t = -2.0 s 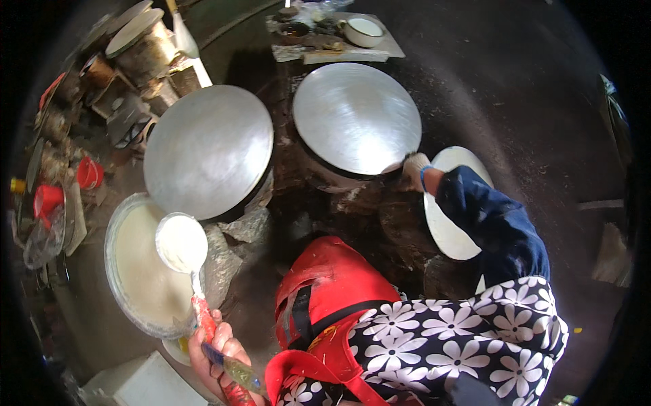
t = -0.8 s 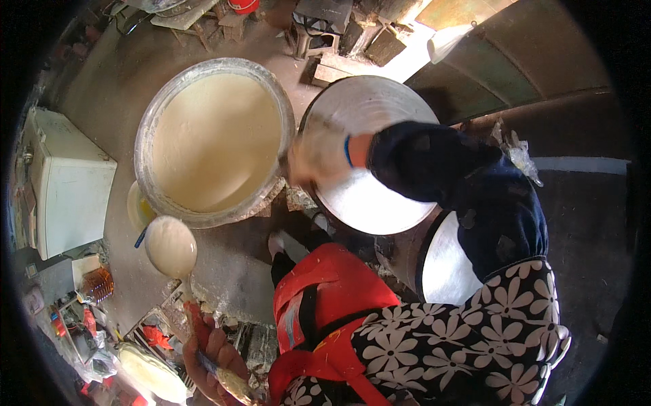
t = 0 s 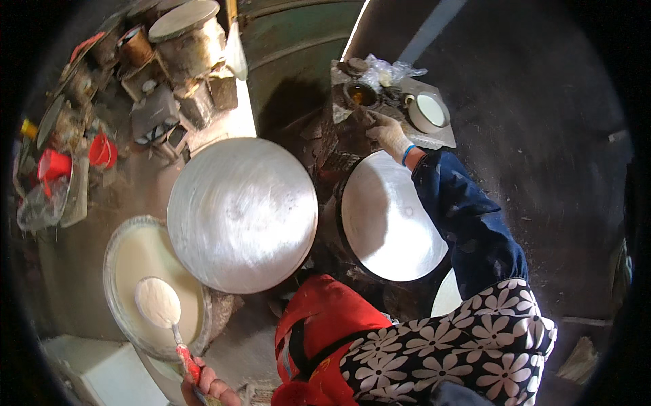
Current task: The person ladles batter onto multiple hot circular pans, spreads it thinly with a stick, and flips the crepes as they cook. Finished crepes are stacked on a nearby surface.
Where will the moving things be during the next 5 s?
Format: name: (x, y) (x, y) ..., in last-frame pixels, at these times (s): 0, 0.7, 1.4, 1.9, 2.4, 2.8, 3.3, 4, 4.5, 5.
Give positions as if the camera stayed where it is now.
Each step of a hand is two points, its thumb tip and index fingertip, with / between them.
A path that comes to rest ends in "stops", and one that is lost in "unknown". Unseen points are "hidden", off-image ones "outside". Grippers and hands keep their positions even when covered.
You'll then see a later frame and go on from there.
metal ladle with red handle: (181, 347) (180, 323) (161, 356) (189, 337) (193, 302) (194, 305) (106, 331) hidden (105, 341) (127, 320)
wooden spreading stick: (213, 401) (163, 374) (130, 350) (192, 299) (201, 287) (204, 310) (128, 316) hidden (113, 302) (137, 273)
dark wiping cloth: (368, 120) (390, 118) stops
left hand: (191, 366)/(179, 362) (179, 348)/(188, 323) (155, 357)/(163, 357) (183, 335)/(196, 333) (188, 295)/(194, 300) (186, 297)/(194, 296) (99, 330)/(101, 317) unknown
right hand: (366, 126)/(359, 113) (311, 170)/(310, 142) (187, 350)/(154, 336) (219, 323)/(224, 312) (236, 315)/(232, 295) (229, 333)/(231, 325) (185, 347)/(175, 324) unknown

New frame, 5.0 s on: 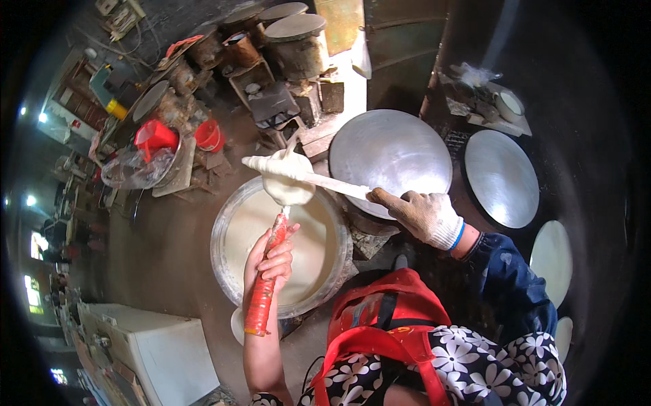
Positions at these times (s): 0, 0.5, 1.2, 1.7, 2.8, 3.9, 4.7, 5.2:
metal ladle with red handle: (279, 228) (360, 178) (401, 143) (385, 147) (364, 149) (327, 165) (333, 209) (346, 229)
wooden spreading stick: (313, 179) (406, 156) (454, 161) (433, 154) (419, 147) (373, 162) (370, 141) (382, 133)
left hand: (269, 230)/(297, 223) (348, 177)/(378, 168) (404, 133)/(412, 146) (394, 150)/(386, 143) (366, 162)/(362, 147) (333, 174)/(324, 161) (341, 221)/(331, 206) (356, 243)/(346, 227)
right hand: (400, 212)/(376, 191) (475, 196)/(460, 177) (481, 222)/(485, 197) (442, 208)/(448, 189) (426, 200)/(434, 181) (420, 205)/(414, 182) (409, 165)/(400, 150) (415, 154)/(406, 140)

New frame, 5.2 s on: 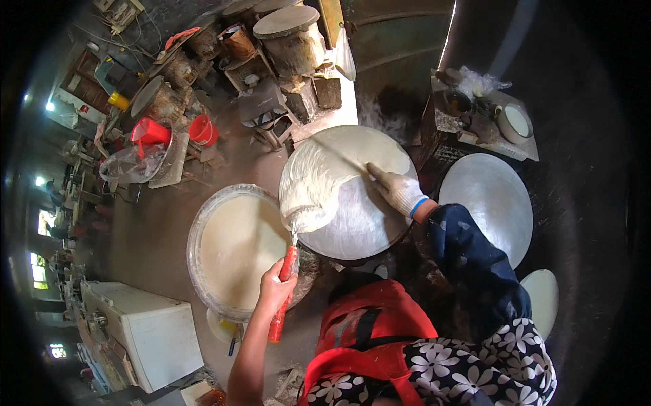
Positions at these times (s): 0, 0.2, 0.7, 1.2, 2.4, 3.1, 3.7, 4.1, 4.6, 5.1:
metal ladle with red handle: (289, 260) (292, 267) (311, 274) (258, 240) (241, 276) (275, 267) (304, 256) (313, 258) (300, 265) (305, 254)
wooden spreading stick: (341, 157) (325, 200) (321, 176) (319, 202) (357, 252) (391, 220) (398, 178) (401, 182) (396, 184) (386, 211)
left hand: (296, 275)/(291, 257) (298, 285)/(293, 266) (317, 291)/(315, 275) (269, 260)/(268, 239) (250, 289)/(253, 283) (280, 276)/(285, 269) (311, 268)/(313, 260) (320, 269)/(323, 258) (300, 276)/(310, 264) (308, 256)/(317, 251)
right hand: (377, 183)/(370, 165) (383, 220)/(369, 203) (378, 202)/(366, 183) (340, 270)/(349, 242) (363, 317)/(377, 296) (406, 285)/(416, 262) (415, 236)/(423, 208) (398, 248)/(412, 218) (399, 244)/(409, 222) (372, 279)/(391, 260)

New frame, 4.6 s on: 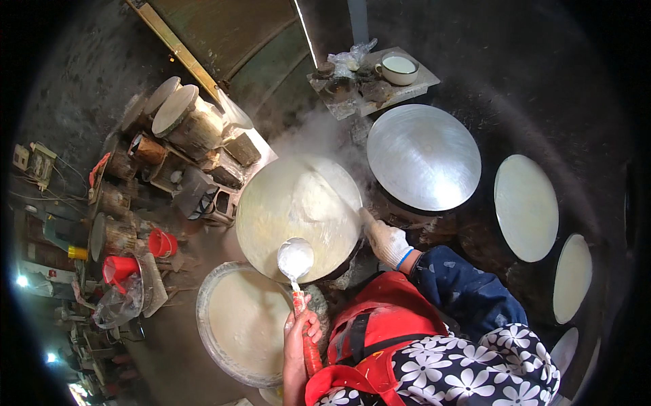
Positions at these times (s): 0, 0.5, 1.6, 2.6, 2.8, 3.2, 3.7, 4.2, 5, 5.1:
metal ladle with red handle: (299, 302) (298, 291) (287, 287) (338, 152) (386, 127) (414, 158) (405, 153) (386, 147) (333, 166) (338, 159)
wooden spreading stick: (333, 187) (340, 214) (299, 239) (414, 174) (456, 167) (453, 174) (437, 171) (427, 160) (399, 158) (390, 160)
left hand: (304, 310)/(307, 296) (301, 291)/(306, 282) (287, 281)/(296, 280) (330, 133)/(372, 139) (382, 114)/(413, 124) (424, 158)/(420, 159) (408, 160)/(407, 143) (388, 157)/(389, 141) (335, 180)/(332, 164) (340, 171)/(337, 155)
right hand: (369, 232)/(365, 209) (368, 274)/(372, 248) (334, 289)/(332, 267) (426, 237)/(432, 216) (456, 229)/(466, 211) (448, 234)/(460, 217) (428, 229)/(440, 212) (417, 216)/(431, 201) (415, 202)/(417, 181) (422, 213)/(421, 190)

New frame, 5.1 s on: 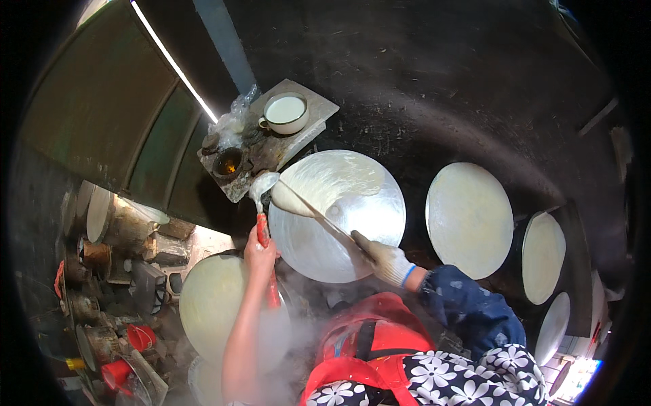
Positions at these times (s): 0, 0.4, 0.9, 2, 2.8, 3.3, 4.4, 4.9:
metal ladle with red handle: (262, 227) (276, 231) (277, 274) (306, 307) (272, 350) (283, 345) (336, 302) (333, 302)
wooden spreading stick: (315, 211) (323, 210) (309, 214) (347, 241) (359, 247) (373, 255) (379, 168) (366, 218)
left hand: (269, 240)/(261, 223) (281, 240)/(272, 220) (280, 286)/(270, 265) (317, 314)/(301, 297) (284, 359)/(281, 341) (295, 353)/(293, 337) (347, 307)/(343, 298) (344, 309)/(342, 300)
right hand: (365, 253)/(357, 230) (372, 261)/(361, 234) (372, 231)/(354, 217) (372, 281)/(371, 254) (365, 298)/(376, 277) (400, 310)/(403, 284) (401, 219)/(401, 198) (382, 276)/(387, 253)

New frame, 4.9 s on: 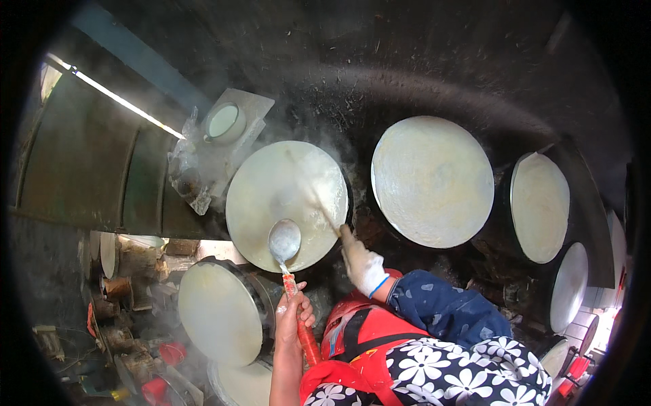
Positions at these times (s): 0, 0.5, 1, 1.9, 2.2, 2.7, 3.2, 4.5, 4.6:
metal ladle with red handle: (291, 286) (277, 297) (282, 277) (276, 273) (246, 278) (241, 289) (264, 282) (319, 263) (321, 261)
wooden spreading stick: (317, 198) (312, 190) (312, 214) (305, 229) (268, 232) (290, 264) (331, 229) (540, 177) (545, 187)
thin round crepe: (539, 207) (539, 207) (539, 207) (539, 207) (539, 207) (539, 207) (539, 207) (444, 194) (444, 195)
left hand: (299, 292)/(302, 282) (284, 302)/(292, 296) (286, 268)/(292, 267) (280, 266)/(281, 269) (246, 275)/(258, 267) (235, 282)/(260, 273) (257, 275)/(286, 274) (305, 257)/(340, 262) (311, 255)/(344, 260)
right hand: (345, 252)/(347, 227) (354, 244)/(350, 218) (338, 275)/(342, 248) (341, 288)/(341, 262) (322, 288)/(315, 259) (333, 294)/(322, 273) (346, 276)/(349, 251) (479, 237)/(512, 231) (482, 239)/(514, 234)

